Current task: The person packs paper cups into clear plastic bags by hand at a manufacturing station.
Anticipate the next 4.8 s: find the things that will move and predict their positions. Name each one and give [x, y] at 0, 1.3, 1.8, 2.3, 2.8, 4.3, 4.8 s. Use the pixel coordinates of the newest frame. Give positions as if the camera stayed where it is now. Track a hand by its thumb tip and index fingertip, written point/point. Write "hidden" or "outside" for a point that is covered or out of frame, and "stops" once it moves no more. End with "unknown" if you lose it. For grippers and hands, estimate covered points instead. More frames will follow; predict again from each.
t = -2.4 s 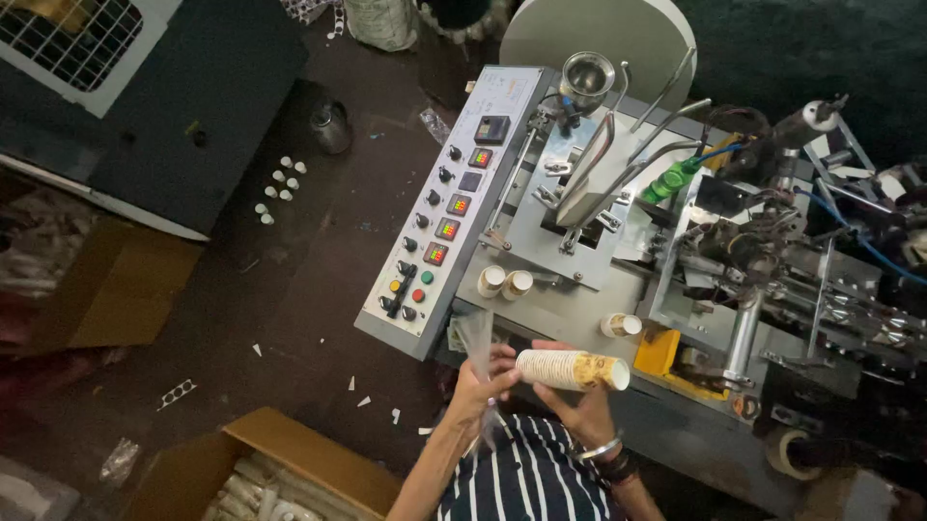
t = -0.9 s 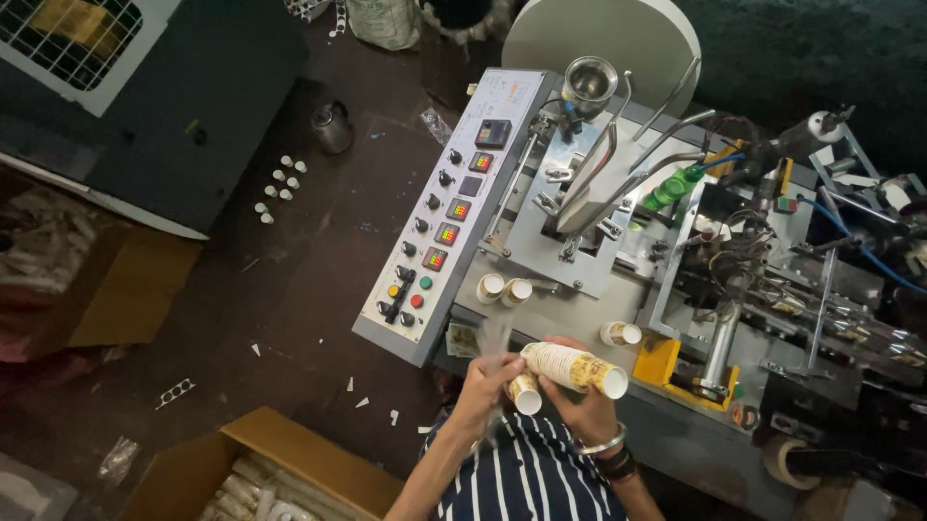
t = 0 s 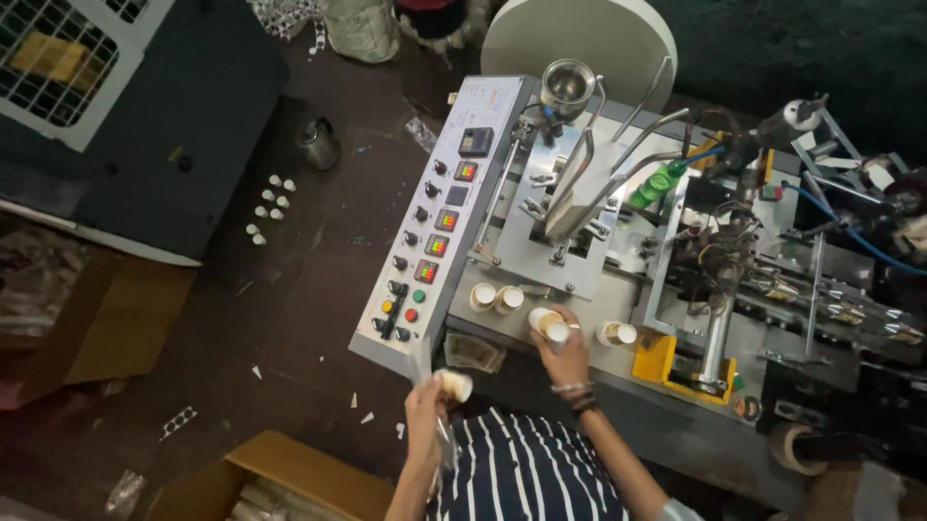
short stack of paper cups: [453, 385] [479, 401] [468, 399] [520, 394] [582, 404] [747, 477] [841, 480]
bunch of clear plastic bags: [432, 398] [449, 385] [443, 381] [486, 387] [575, 418] [724, 458] [689, 449]
left hand: [436, 377]/[445, 378] [468, 386]/[473, 388] [472, 378]/[472, 387] [511, 389]/[516, 388] [579, 426]/[589, 410] [739, 475]/[728, 476] [721, 474]/[716, 459]
right hand: [533, 332]/[553, 308] [618, 336]/[648, 318] [545, 324]/[558, 312] [514, 400]/[523, 375] [598, 418]/[605, 404] [763, 490]/[764, 457] [832, 486]/[845, 467]

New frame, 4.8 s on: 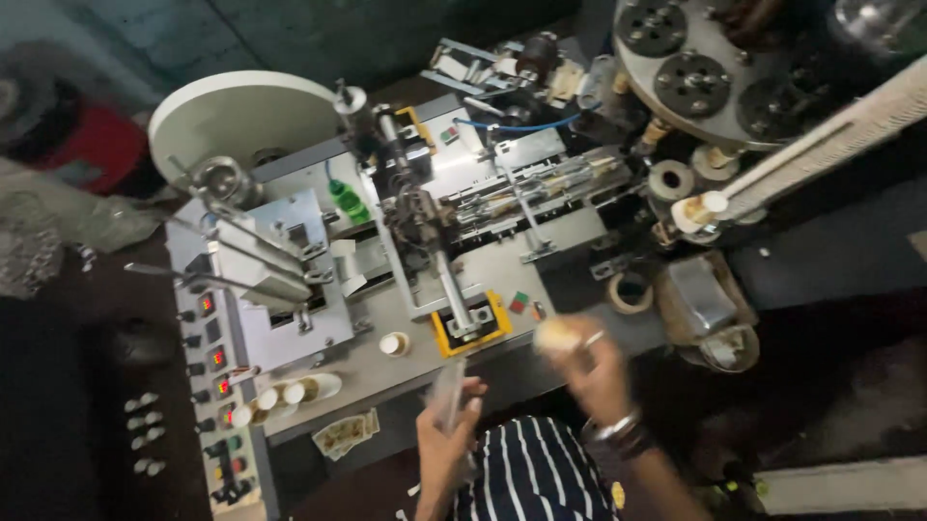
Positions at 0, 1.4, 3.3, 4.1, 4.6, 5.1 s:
stack of paper cups: [311, 388] [311, 388] [311, 388] [311, 388] [322, 383] [428, 419]
bunch of clear plastic bags: [450, 402] [395, 425] [379, 399] [410, 415] [352, 433] [403, 406]
clear plastic bag: hidden hidden hidden hidden [322, 386] [426, 425]
left hand: [481, 404]/[483, 391] [411, 450]/[393, 418] [349, 416]/[359, 408] [397, 441]/[400, 432] [313, 390]/[319, 385] [411, 401]/[417, 393]
right hand: [553, 351]/[557, 327] [413, 407]/[418, 407] [391, 374]/[385, 372] [431, 422]/[428, 420] [316, 359]/[316, 353] [434, 399]/[431, 396]

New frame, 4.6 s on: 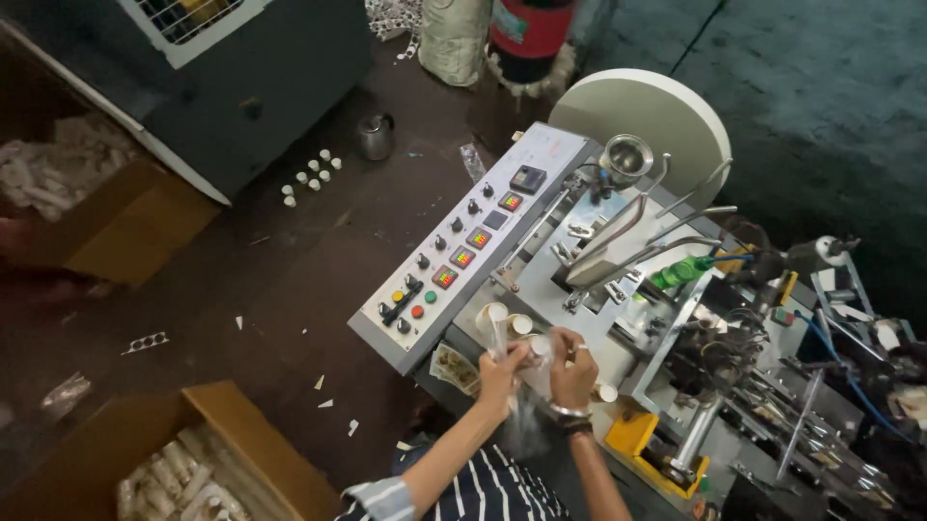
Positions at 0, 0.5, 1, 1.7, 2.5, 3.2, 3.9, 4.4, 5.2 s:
stack of paper cups: [536, 352] [506, 437] [484, 429] outside hidden hidden hidden hidden hidden
bunch of clear plastic bags: [514, 405] [502, 407] [478, 392] [276, 460] [498, 416] [474, 424] [476, 425] [475, 407] [474, 419]
clear plastic bag: [536, 355] [500, 439] [480, 430] outside hidden hidden hidden hidden hidden
clear plastic bag: hidden hidden hidden hidden hidden hidden hidden [516, 378] [512, 352]
left hand: [527, 349]/[529, 349] [513, 412]/[520, 412] [493, 410]/[497, 410] [288, 471]/[265, 468] [491, 402]/[493, 408] [495, 403]/[503, 407] [504, 409]/[502, 411] [501, 371]/[506, 373] [487, 355]/[489, 364]
right hand: [560, 339]/[562, 333] [532, 434]/[526, 427] [536, 375]/[521, 374] [511, 380]/[499, 374] [531, 404]/[533, 429] [515, 411]/[504, 391] [504, 415]/[497, 421] [538, 362]/[535, 360] [536, 344]/[538, 344]

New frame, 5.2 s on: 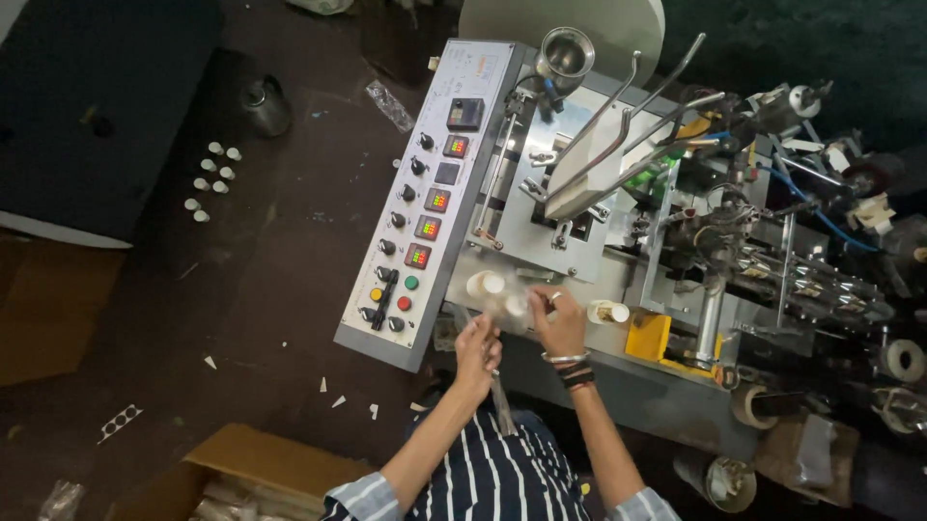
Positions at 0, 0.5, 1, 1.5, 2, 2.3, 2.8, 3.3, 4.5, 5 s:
stack of paper cups: [513, 307] [502, 314] [460, 439] [518, 462] hidden hidden hidden hidden hidden hidden
bunch of clear plastic bags: [492, 384] [490, 381] [489, 366] [491, 387] [494, 412] [496, 429] [661, 464] [675, 458] hidden hidden
clear plastic bag: [510, 307] [491, 309] [443, 431] [472, 438] hidden hidden hidden hidden hidden hidden
left hand: [485, 317]/[490, 323] [486, 327]/[491, 328] [493, 373]/[499, 371] [490, 382]/[498, 379] unknown
right hand: [533, 294]/[534, 292] [518, 304]/[520, 301] [499, 384]/[480, 385] [497, 383]/[491, 365] [496, 392]/[486, 383] [536, 446]/[512, 426] [681, 498]/[652, 467] [673, 461]/[658, 445] outside outside

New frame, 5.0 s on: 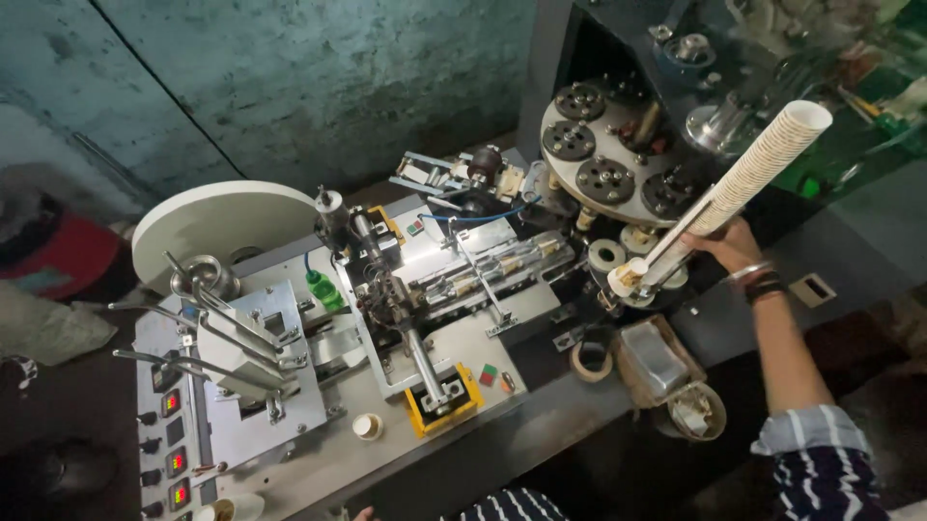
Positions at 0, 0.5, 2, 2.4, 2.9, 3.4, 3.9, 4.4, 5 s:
long stack of paper cups: [742, 181] [749, 165] outside outside outside outside outside outside outside
stack of paper cups: hidden hidden hidden hidden hidden hidden hidden [312, 475] [287, 500]
right hand: [687, 240]/[694, 215] [670, 233]/[680, 207] [306, 479]/[304, 460] outside/[296, 512] outside/[272, 503] outside/[264, 494] outside [297, 498]/[308, 461] outside/[302, 478]

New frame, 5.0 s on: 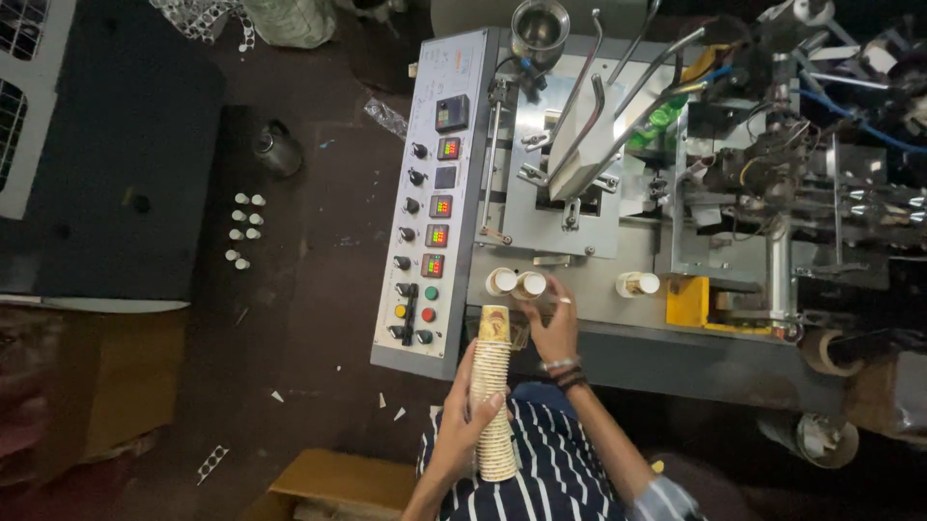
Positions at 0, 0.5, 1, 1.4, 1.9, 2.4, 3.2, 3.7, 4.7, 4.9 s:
bunch of clear plastic bags: hidden hidden hidden hidden hidden hidden hidden hidden [482, 382] [457, 397]
long stack of paper cups: [492, 394] [519, 392] [494, 390] [519, 389] [550, 395] [548, 371] [523, 397] [529, 397] [510, 380] [481, 377]
stack of paper cups: hidden hidden hidden hidden hidden hidden [629, 332] [629, 340] [600, 336] [580, 307]
left hand: [499, 396]/[475, 343] [527, 401]/[514, 344] [498, 393]/[477, 344] [520, 394]/[502, 341] [535, 431]/[540, 386] [539, 423]/[520, 364] [526, 414]/[524, 374] [526, 412]/[540, 379] [499, 369]/[517, 369] [467, 368]/[483, 366]
right hand: [522, 303]/[550, 277] [564, 299]/[561, 276] [517, 292]/[539, 260] [554, 304]/[562, 277] [583, 353]/[567, 327] [573, 357]/[561, 328] [608, 344]/[627, 306] [601, 352]/[614, 316] [555, 358]/[579, 325] [552, 315]/[577, 295]

